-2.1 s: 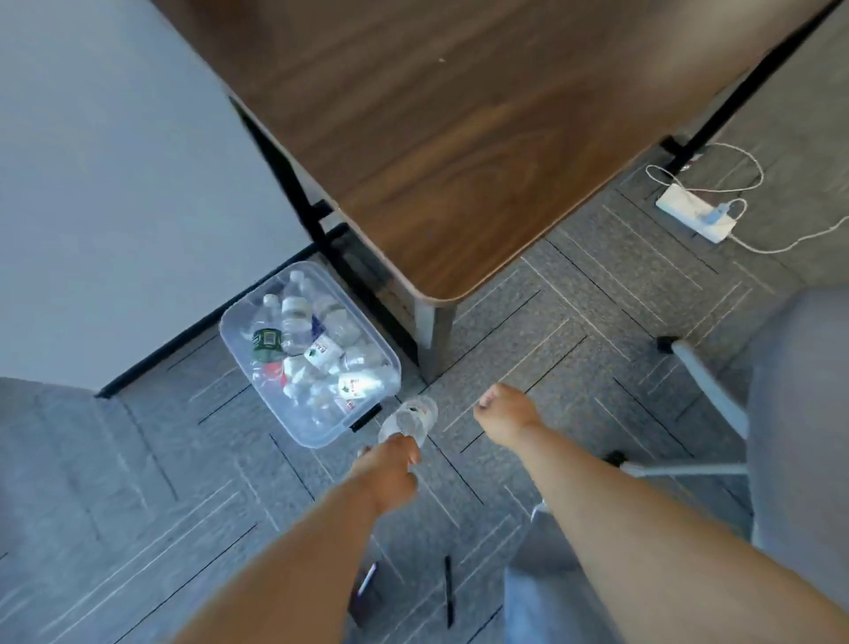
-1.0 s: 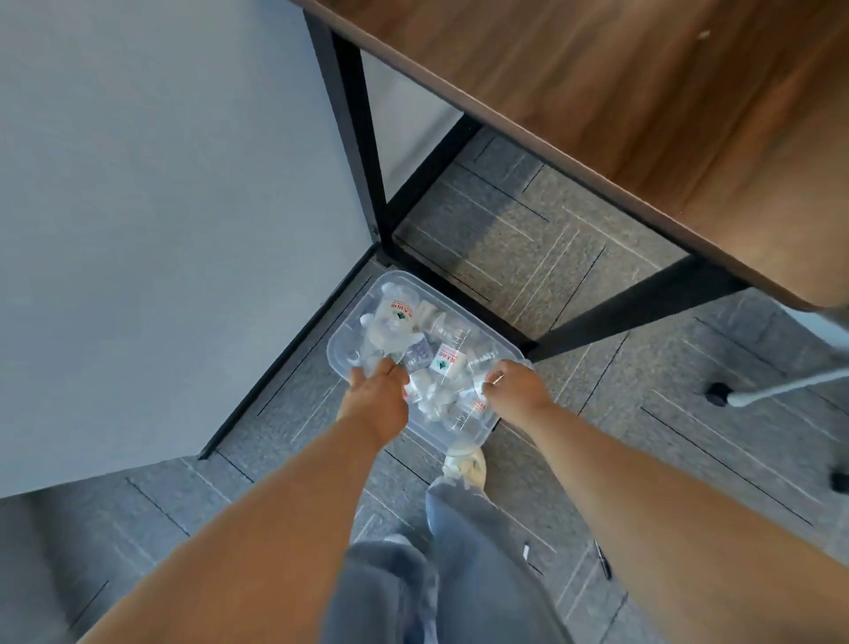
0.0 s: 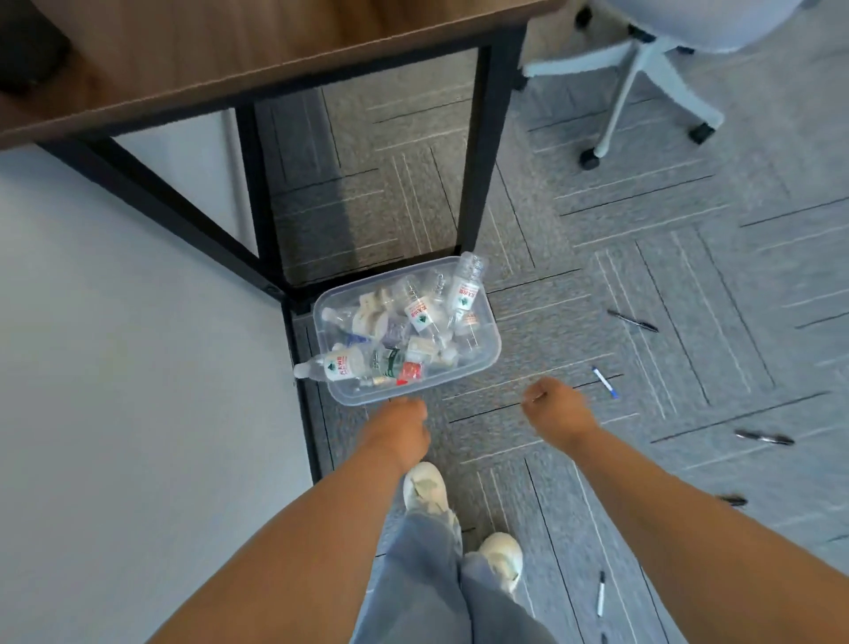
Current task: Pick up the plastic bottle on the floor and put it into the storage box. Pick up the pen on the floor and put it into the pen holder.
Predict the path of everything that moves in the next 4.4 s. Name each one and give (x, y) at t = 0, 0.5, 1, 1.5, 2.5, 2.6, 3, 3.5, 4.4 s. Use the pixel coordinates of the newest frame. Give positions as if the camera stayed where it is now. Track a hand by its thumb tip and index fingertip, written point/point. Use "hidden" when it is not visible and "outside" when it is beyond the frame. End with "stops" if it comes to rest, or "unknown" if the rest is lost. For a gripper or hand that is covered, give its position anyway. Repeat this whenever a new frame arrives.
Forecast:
white marker with black cap: (601, 594) (601, 594) (601, 594) (601, 594) (601, 594) (601, 594) (598, 602) (659, 585) (723, 489)
white marker with black cap: hidden outside outside outside outside outside (602, 643) outside (744, 575)
left hand: (422, 421)/(422, 413) (484, 473)/(481, 476) (508, 494)/(504, 496) (563, 485)/(556, 487) (643, 636)/(646, 634) (628, 622)/(632, 620) (604, 612)/(615, 608) (665, 589)/(661, 584) (735, 494)/(726, 484)
right hand: (530, 399)/(527, 398) (600, 477)/(599, 482) (618, 523)/(612, 519) (660, 543)/(649, 533) outside outside outside outside (749, 581)/(746, 570)

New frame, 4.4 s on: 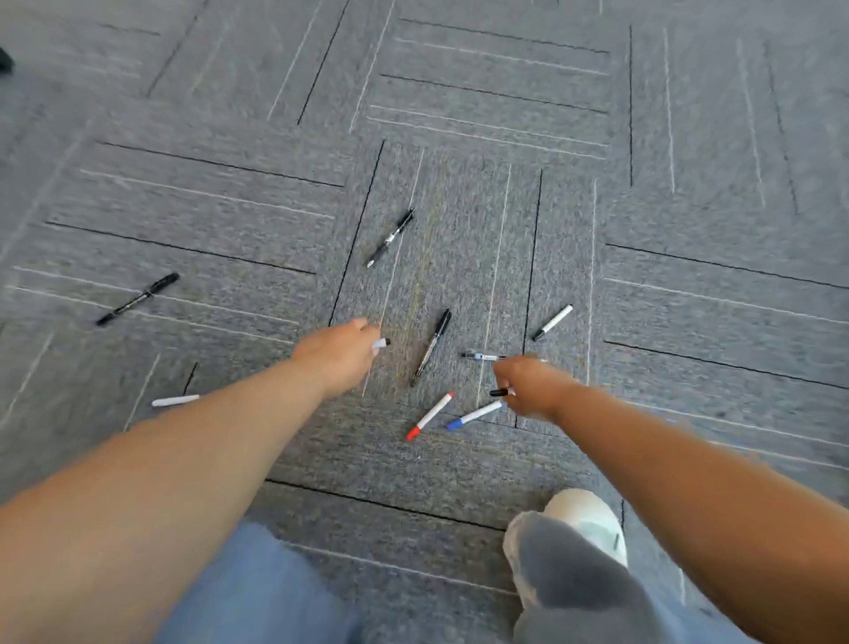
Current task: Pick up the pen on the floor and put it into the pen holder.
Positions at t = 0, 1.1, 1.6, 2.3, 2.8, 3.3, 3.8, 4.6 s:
white marker with black cap: (379, 344) (438, 401) (428, 329) (443, 312) (349, 216) hidden hidden hidden
white marker with red cap: (428, 416) (443, 404) (431, 331) (450, 320) (358, 217) (164, 327) (178, 396) (155, 338)
white marker with blue cap: (474, 416) (493, 357) (500, 351) (540, 330) (470, 276) (274, 288) (227, 330) (229, 313)
clear gel pen: (491, 357) (480, 357) (484, 342) (523, 328) (454, 277) (261, 290) (217, 331) (221, 307)
slim black marker: (431, 347) (431, 347) (438, 329) (448, 307) (367, 213) (181, 318) (191, 383) (162, 318)
white marker with black cap: (552, 323) (552, 323) (552, 323) (501, 291) (458, 265) hidden hidden hidden
white marker with blue cap: (176, 400) (176, 400) (176, 400) (176, 400) (176, 400) (176, 400) (195, 399) (155, 330)
left hand: (375, 341)/(369, 340) (436, 405)/(428, 387) (439, 333)/(422, 320) (448, 324)/(439, 312) (353, 223)/(338, 217) (144, 341)/(149, 326) (157, 408)/(166, 390) (145, 342)/(139, 327)
right hand: (512, 391)/(500, 383) (497, 360)/(495, 344) (503, 347)/(505, 342) (570, 332)/(541, 312) (482, 263)/(467, 259) (284, 277)/(278, 279) (233, 327)/(235, 330) (228, 319)/(234, 319)

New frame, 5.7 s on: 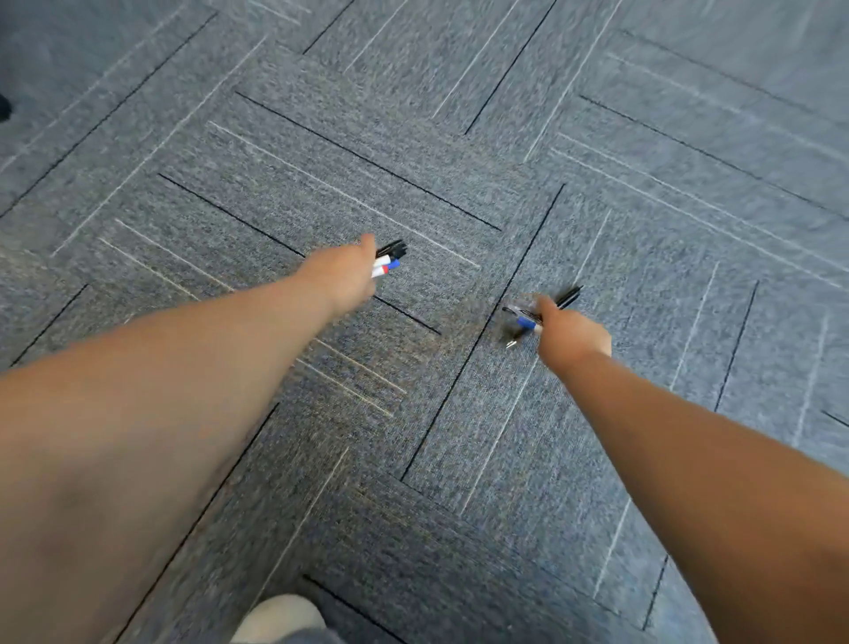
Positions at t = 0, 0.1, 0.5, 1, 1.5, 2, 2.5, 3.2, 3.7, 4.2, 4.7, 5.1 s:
white marker with red cap: (379, 271) (417, 256) (438, 272) (412, 387) hidden hidden hidden hidden hidden hidden hidden hidden
white marker with blue cap: (529, 324) (527, 325) (528, 330) (544, 394) hidden hidden hidden hidden hidden hidden hidden hidden
clear gel pen: (519, 313) (514, 317) (523, 318) (530, 372) hidden hidden hidden hidden hidden hidden hidden hidden
slim black marker: (393, 254) (432, 243) (454, 256) (419, 350) hidden hidden hidden hidden hidden hidden hidden hidden
white marker with blue cap: (390, 267) (429, 253) (449, 265) (415, 368) hidden hidden hidden hidden hidden hidden hidden hidden
slim black marker: (389, 247) (429, 236) (446, 249) (404, 351) hidden hidden hidden hidden hidden hidden hidden hidden
black gel pen: (547, 313) (547, 313) (549, 330) (545, 427) hidden hidden hidden hidden hidden hidden hidden hidden
left hand: (375, 280)/(366, 257) (409, 262)/(404, 233) (436, 278)/(428, 257) (422, 384)/(401, 373) unknown
right hand: (563, 336)/(545, 293) (562, 334)/(537, 291) (557, 347)/(542, 314) (519, 394)/(520, 400) unknown

